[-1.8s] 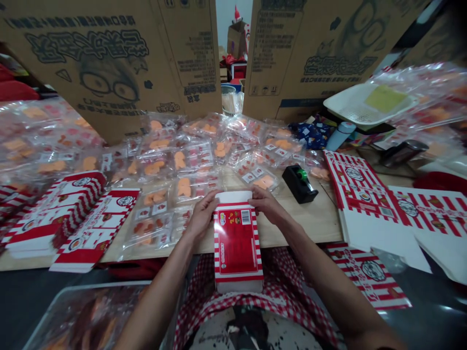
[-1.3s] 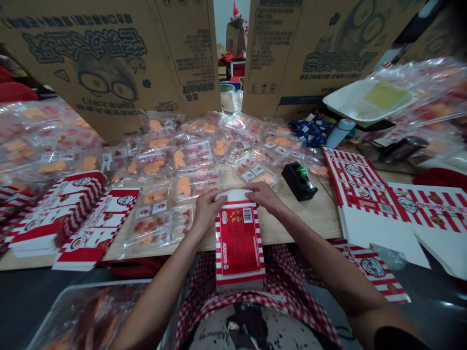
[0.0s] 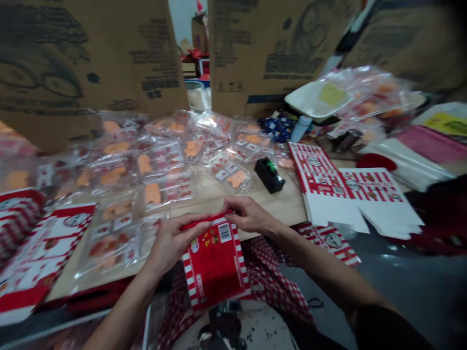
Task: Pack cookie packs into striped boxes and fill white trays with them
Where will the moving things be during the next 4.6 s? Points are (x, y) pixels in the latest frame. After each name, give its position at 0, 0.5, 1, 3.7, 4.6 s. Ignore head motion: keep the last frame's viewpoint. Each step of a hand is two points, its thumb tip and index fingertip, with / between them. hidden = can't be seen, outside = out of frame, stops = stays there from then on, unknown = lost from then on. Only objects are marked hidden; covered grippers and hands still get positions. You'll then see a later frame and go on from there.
red and white striped box: (215, 261) (220, 201) (229, 204) (197, 237) (202, 225)
clear plastic cookie pack: (228, 172) (228, 172) (228, 172) (228, 172) (251, 148)
left hand: (208, 224)/(209, 218) (208, 196)/(210, 190) (220, 208)/(223, 203) (183, 224)/(182, 213) (194, 212)/(198, 199)
right hand: (229, 214)/(226, 216) (277, 176)/(280, 178) (280, 189)/(282, 193) (230, 195)/(227, 195) (255, 145)/(252, 142)

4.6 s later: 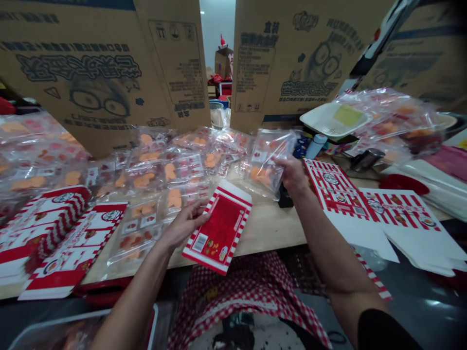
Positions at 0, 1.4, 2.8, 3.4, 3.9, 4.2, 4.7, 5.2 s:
red and white striped box: (220, 228) (229, 254) (221, 255) (231, 256) (231, 259) (230, 262) stops
clear plastic cookie pack: (267, 161) (238, 187) hidden (236, 192) (235, 197) (234, 201) (227, 212) (224, 212)
left hand: (214, 216)/(217, 205) (213, 215)/(215, 222) (202, 220)/(204, 226) (208, 219)/(212, 227) (215, 227)/(214, 218) (219, 230)/(211, 230) (218, 234)/(207, 224) (216, 226)/(204, 204)
right hand: (271, 158)/(268, 156) (245, 194)/(246, 183) unknown

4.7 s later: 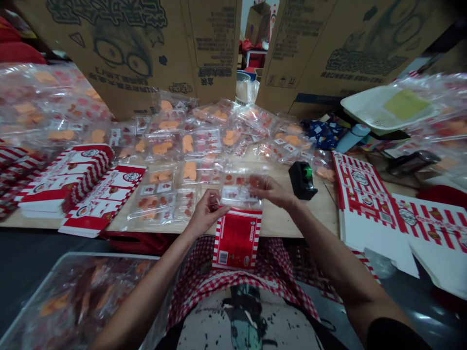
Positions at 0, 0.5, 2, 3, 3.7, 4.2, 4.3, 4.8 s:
red and white striped box: (237, 238) (236, 236) (238, 189) (239, 187) (241, 187) (241, 191) stops
clear plastic cookie pack: (241, 192) (238, 191) (239, 176) (240, 186) (242, 183) hidden hidden hidden
left hand: (231, 210)/(220, 199) (229, 203)/(219, 179) (217, 179)/(207, 169) (220, 181)/(209, 179) (218, 186)/(217, 183) (224, 181)/(232, 175) (224, 186)/(232, 181) (232, 183)/(231, 178)
right hand: (250, 191)/(248, 186) (252, 179)/(244, 177) (261, 193)/(259, 173) (264, 195)/(253, 184) (266, 192)/(261, 177) (265, 181)/(260, 172) (267, 185)/(259, 184) (262, 183)/(253, 179)

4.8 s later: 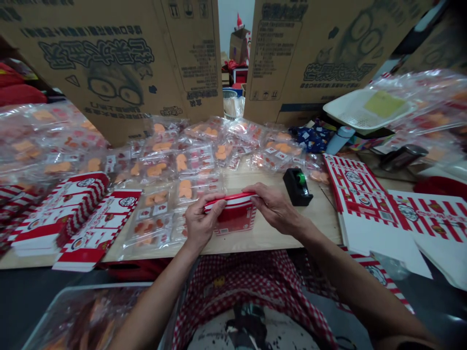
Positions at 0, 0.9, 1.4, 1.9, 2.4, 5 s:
red and white striped box: (233, 212) (240, 212) (254, 200) (255, 200) (247, 200) outside
left hand: (223, 201)/(222, 196) (240, 207)/(250, 198) (257, 195)/(260, 189) (248, 195)/(248, 199) (244, 200)/(243, 191) (97, 230)/(97, 230)
right hand: (252, 199)/(243, 196) (263, 203)/(254, 198) (303, 186)/(307, 190) (308, 200)/(310, 206) (251, 195)/(255, 176) (236, 241)/(231, 235)

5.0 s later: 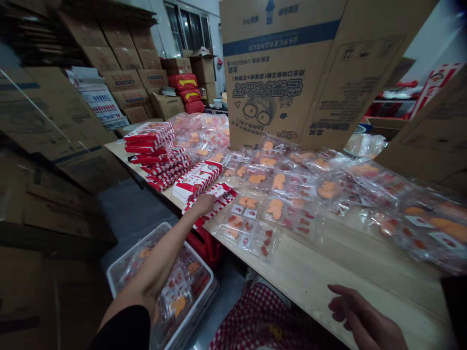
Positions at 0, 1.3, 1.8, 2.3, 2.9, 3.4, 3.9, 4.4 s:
red and white striped box: (212, 202) (395, 269) (375, 285) (346, 318) (373, 333) outside outside outside
left hand: (214, 201)/(212, 200) (362, 264)/(362, 264) (337, 258)/(333, 264) (326, 249)/(319, 249) (347, 257)/(339, 250) (350, 265)/(344, 260) (375, 280)/(360, 269) (364, 302)/(359, 290)
right hand: (340, 307)/(330, 292) (424, 244)/(379, 244) (424, 260)/(409, 251) (367, 271)/(365, 277) (390, 281)/(393, 279) (396, 287)/(361, 274) (419, 307)/(397, 311) (431, 341)/(426, 346)

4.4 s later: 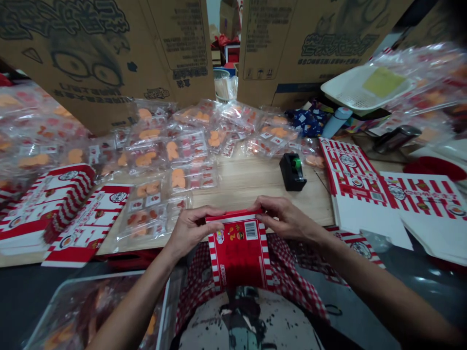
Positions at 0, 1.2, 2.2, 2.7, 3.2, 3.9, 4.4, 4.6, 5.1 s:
red and white striped box: (239, 250) (265, 191) (251, 200) (215, 220) (215, 225) (221, 211) (238, 213) (239, 226) (240, 231)
clear plastic cookie pack: (193, 177) (193, 177) (193, 177) (193, 177) (196, 156) (294, 149) (264, 146) (254, 155) (256, 150)
left hand: (225, 221)/(226, 213) (260, 190)/(258, 194) (252, 198)/(262, 193) (217, 253)/(228, 241) (231, 230)/(220, 218) (202, 199)/(218, 183) (228, 193)/(224, 178) (232, 207)/(225, 194) (232, 218)/(220, 202)
right hand: (255, 215)/(255, 220) (300, 186)/(303, 190) (259, 198)/(251, 182) (221, 169)/(220, 168) (209, 143)/(210, 139) (322, 149)/(324, 143) (285, 141)/(285, 136) (275, 144)/(273, 139) (276, 134)/(270, 123)

